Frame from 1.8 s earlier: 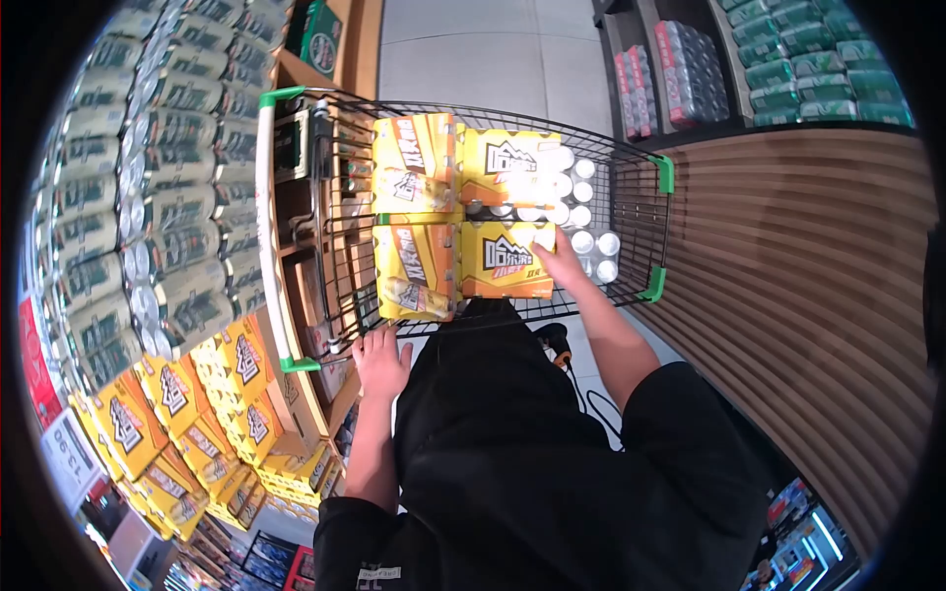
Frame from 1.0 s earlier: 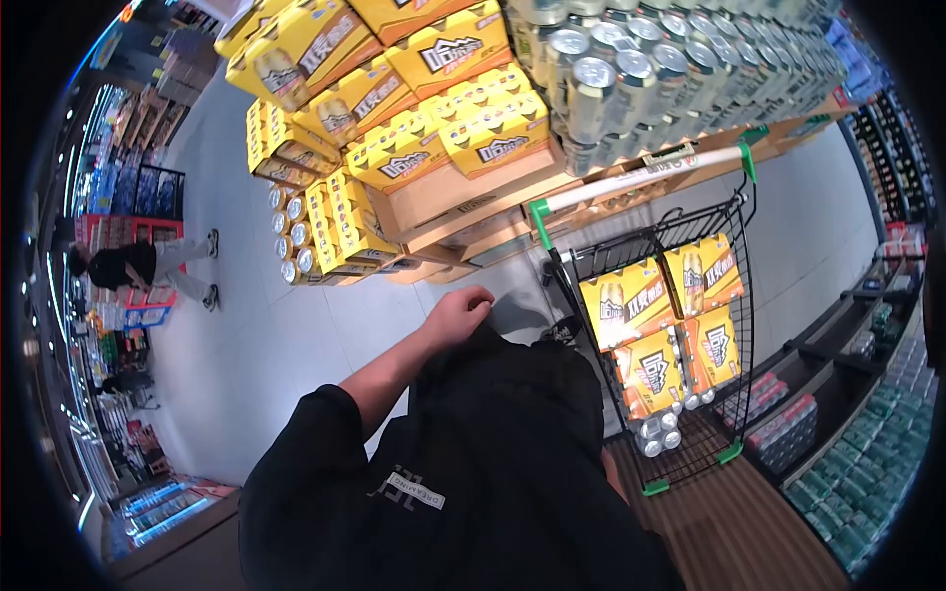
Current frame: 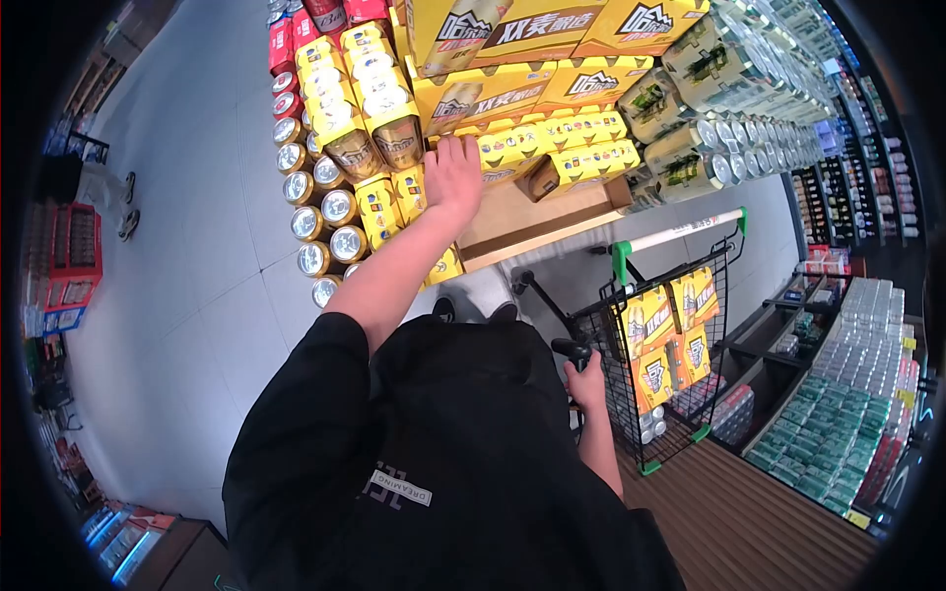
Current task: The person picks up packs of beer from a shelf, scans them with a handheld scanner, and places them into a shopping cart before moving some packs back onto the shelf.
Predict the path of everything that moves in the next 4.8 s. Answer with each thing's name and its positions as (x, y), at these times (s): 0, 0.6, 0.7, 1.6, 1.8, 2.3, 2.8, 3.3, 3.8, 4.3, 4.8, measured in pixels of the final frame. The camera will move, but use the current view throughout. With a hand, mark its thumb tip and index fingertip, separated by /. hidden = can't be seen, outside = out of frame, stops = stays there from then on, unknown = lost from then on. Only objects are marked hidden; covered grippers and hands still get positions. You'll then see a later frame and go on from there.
yellow beer six-pack: (500, 154) (494, 168) (493, 170) (510, 189) (474, 206) (417, 246) (405, 229) stops
black handheld barcode scanner: (572, 353) (577, 322) (578, 319) hidden hidden hidden hidden hidden (556, 286) (442, 321) (503, 313)
left hand: (466, 165)/(464, 140) (481, 190)/(473, 158) (482, 190)/(474, 157) (504, 227)/(479, 165) (474, 237)/(441, 177) (357, 248)/(335, 245) (370, 279)/(365, 306) (364, 271)/(366, 296) (370, 272)/(372, 291) (368, 270)/(373, 287) (368, 269)/(366, 292)
right hand: (568, 363)/(586, 353) (571, 331)/(589, 317) (570, 328)/(586, 314) (568, 213)/(572, 141) (529, 214)/(521, 169) (457, 215)/(449, 220) (444, 200)/(440, 212) (564, 336)/(572, 339) (559, 307)/(569, 294) (456, 357)/(450, 327) (503, 340)/(516, 320)

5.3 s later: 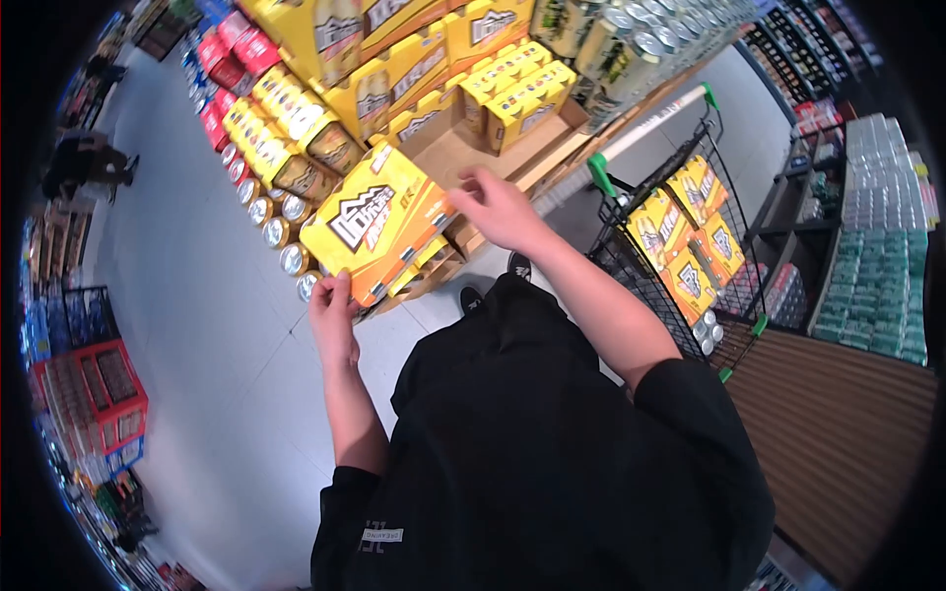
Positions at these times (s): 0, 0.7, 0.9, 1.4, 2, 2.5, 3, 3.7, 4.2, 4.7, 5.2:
yellow beer six-pack: (378, 222) (406, 235) (507, 242) (743, 314) (765, 332) (772, 344) (762, 336) (748, 330) (738, 327) (732, 323) (728, 321)
left hand: (339, 273)/(342, 283) (342, 279)/(348, 294) (416, 276)/(419, 288) (718, 298)/(713, 301) (771, 310)/(769, 305) (778, 317)/(780, 315) (778, 318)/(767, 317) (759, 318)/(755, 311) (748, 314)/(744, 308) (743, 310)/(735, 297) (737, 307)/(729, 296)
right hand: (452, 195)/(464, 177) (448, 223)/(457, 201) (554, 255)/(542, 226) (753, 345)/(743, 315) (758, 349)/(750, 341) (758, 353)/(759, 360) (745, 340)/(750, 355) (736, 338)/(729, 348) (733, 339)/(726, 338) (726, 332)/(720, 333) (720, 330)/(716, 332)

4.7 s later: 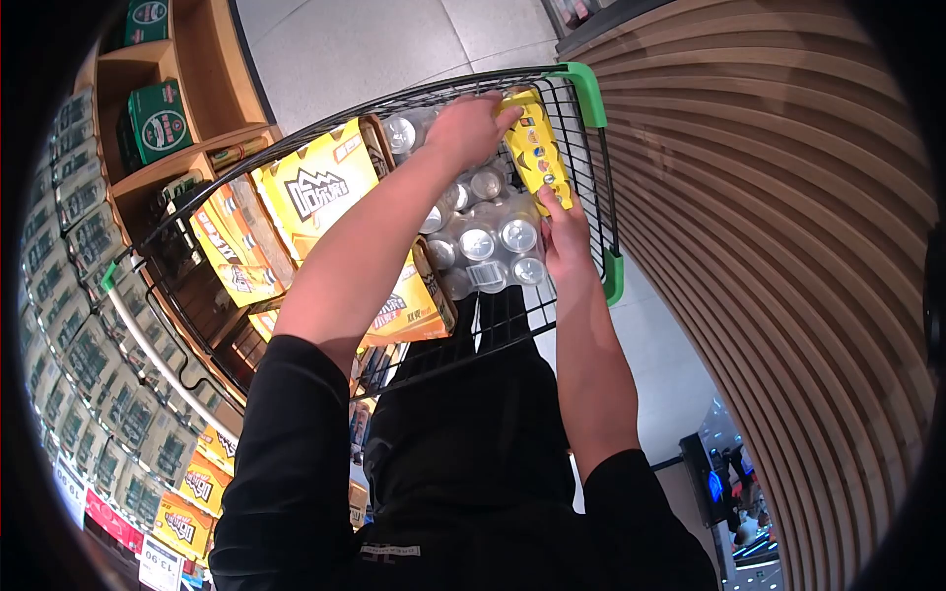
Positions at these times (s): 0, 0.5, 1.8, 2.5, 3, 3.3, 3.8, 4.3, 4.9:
yellow beer six-pack: (231, 458) (231, 458) (231, 458) (231, 458) (231, 458) (218, 458) (221, 444) (236, 473) (278, 529)
black handheld barcode scanner: hidden hidden hidden hidden hidden hidden hidden (414, 370) (283, 537)
left hand: (519, 109)/(490, 95) (513, 108)/(488, 95) (428, 240)/(429, 227) (357, 403)/(359, 392) (259, 494)/(257, 489) (238, 470)/(226, 479) (243, 462)/(225, 462) (254, 490)/(244, 489) (289, 548)/(284, 534)
right hand: (542, 188)/(547, 177) (535, 188)/(541, 180) (588, 272)/(595, 262) (538, 355)/(549, 359) (456, 391)/(478, 385) (437, 426)/(454, 418) (408, 428)/(432, 417) (395, 375)/(433, 363) (295, 548)/(285, 535)

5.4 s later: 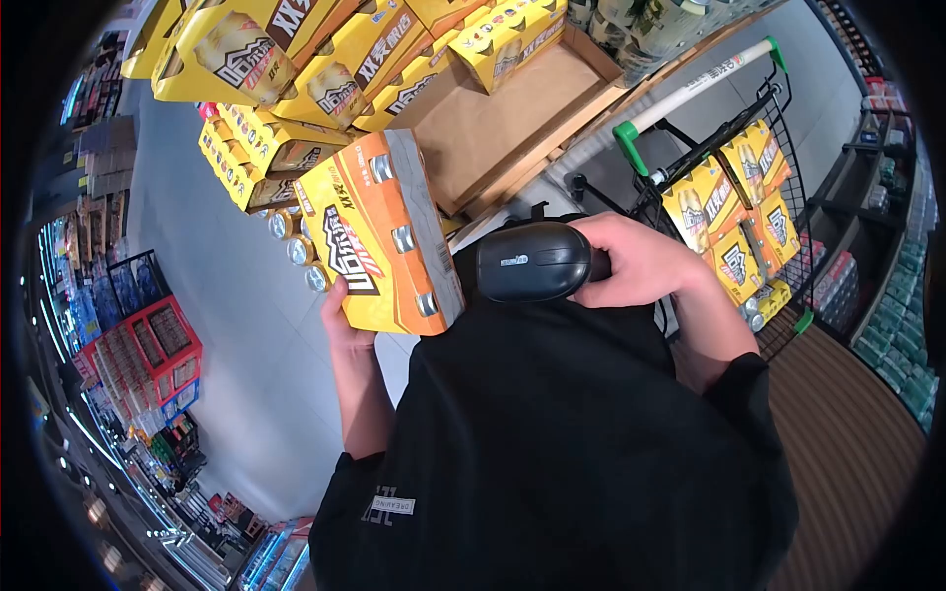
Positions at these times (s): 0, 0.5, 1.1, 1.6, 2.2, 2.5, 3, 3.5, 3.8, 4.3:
yellow beer six-pack: (380, 233) (382, 240) (399, 239) (541, 252) (767, 339) (803, 342) (812, 330) (803, 316) (793, 313) (789, 307)
black handheld barcode scanner: (538, 262) (561, 206) (614, 253) hidden hidden hidden hidden hidden hidden hidden
left hand: (338, 281)/(355, 244) (338, 281)/(358, 243) (347, 275)/(370, 225) (465, 259)/(493, 204) (780, 292)/(760, 269) (822, 325)/(817, 288) (842, 309)/(839, 307) (830, 314)/(832, 301) (820, 311)/(824, 297) (816, 306)/(818, 291)
right hand: (577, 296)/(539, 269) (578, 239)/(575, 200) (631, 263)/(630, 260) (581, 250)/(579, 208) (793, 378)/(797, 330) (808, 385)/(812, 360) (798, 347)/(810, 352) (784, 319)/(795, 331) (774, 315)/(784, 327) (769, 314)/(780, 325)

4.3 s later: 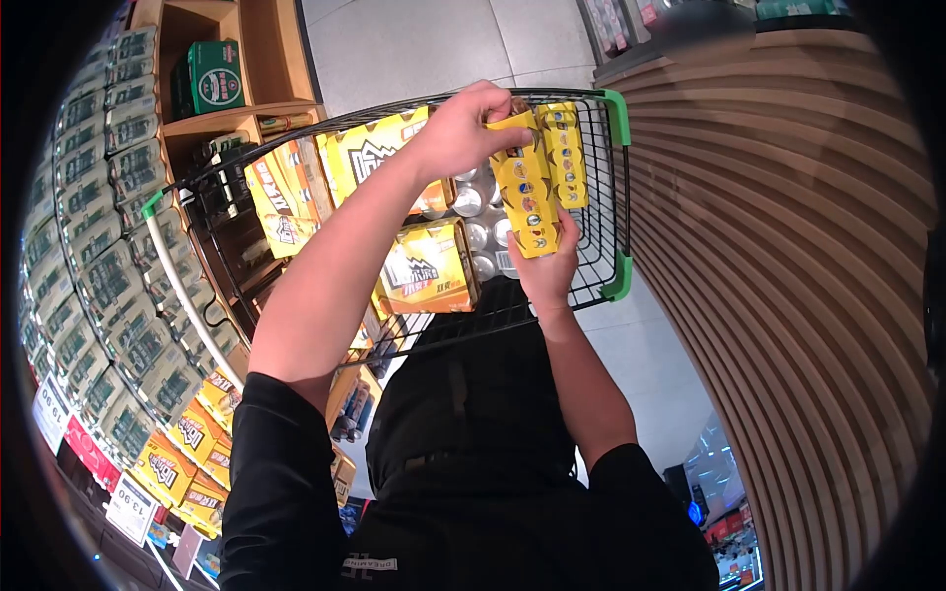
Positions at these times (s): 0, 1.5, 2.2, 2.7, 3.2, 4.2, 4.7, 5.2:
yellow beer six-pack: (523, 183) (512, 167) (499, 168) stops
yellow beer six-pack: (218, 387) (218, 387) (218, 387) (218, 387) (218, 387) (215, 385) (217, 400) (238, 441)
black handheld barcode scanner: hidden hidden hidden (537, 402) hidden hidden hidden (280, 475)
left hand: (528, 139)/(487, 126) (493, 139)/(485, 111) (483, 160)/(478, 107) (369, 296)/(374, 278) (303, 443)/(302, 435) (231, 410)/(227, 421) (224, 424)/(229, 429) (242, 472)/(240, 465)
right hand: (510, 237)/(558, 206) (495, 218)/(534, 195) (482, 219)/(518, 200) (537, 333)/(562, 343) (514, 368)/(531, 366) (400, 414)/(409, 388) (397, 395)/(404, 366) (306, 476)/(310, 452)

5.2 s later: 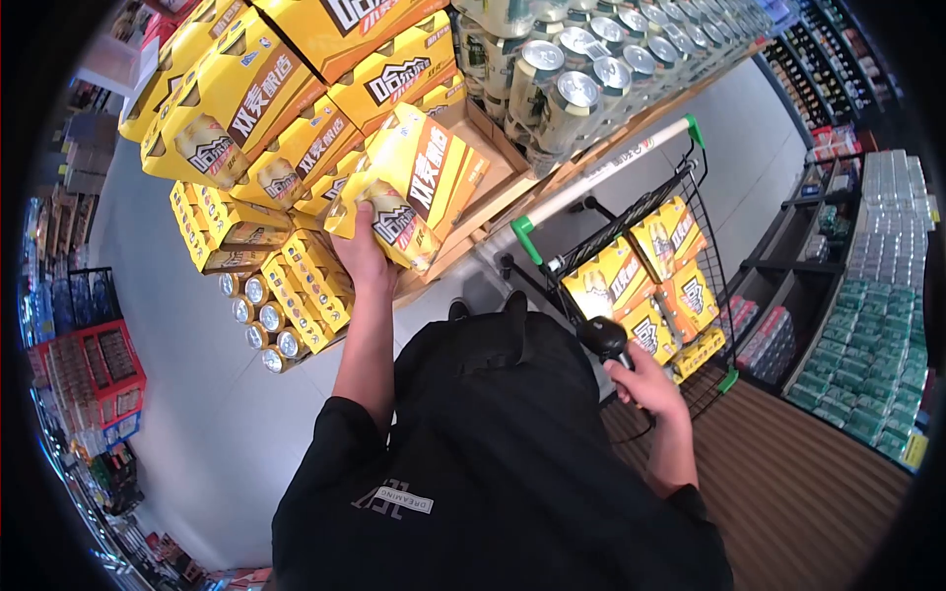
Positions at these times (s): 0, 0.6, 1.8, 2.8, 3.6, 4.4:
yellow beer six-pack: (409, 186) (409, 245) (421, 300) (666, 417) (693, 368) (673, 351)
black handheld barcode scanner: (606, 341) (521, 349) (566, 394) hidden hidden hidden
left hand: (366, 204)/(355, 192) (338, 248)/(371, 220) (330, 274)/(364, 252) (648, 362)/(647, 346) (669, 327)/(659, 322) (642, 316)/(634, 299)
right hand: (606, 368)/(606, 355) (536, 385)/(519, 348) (557, 409)/(564, 416) (667, 417)/(662, 398) (685, 370)/(677, 367) (663, 356)/(660, 356)

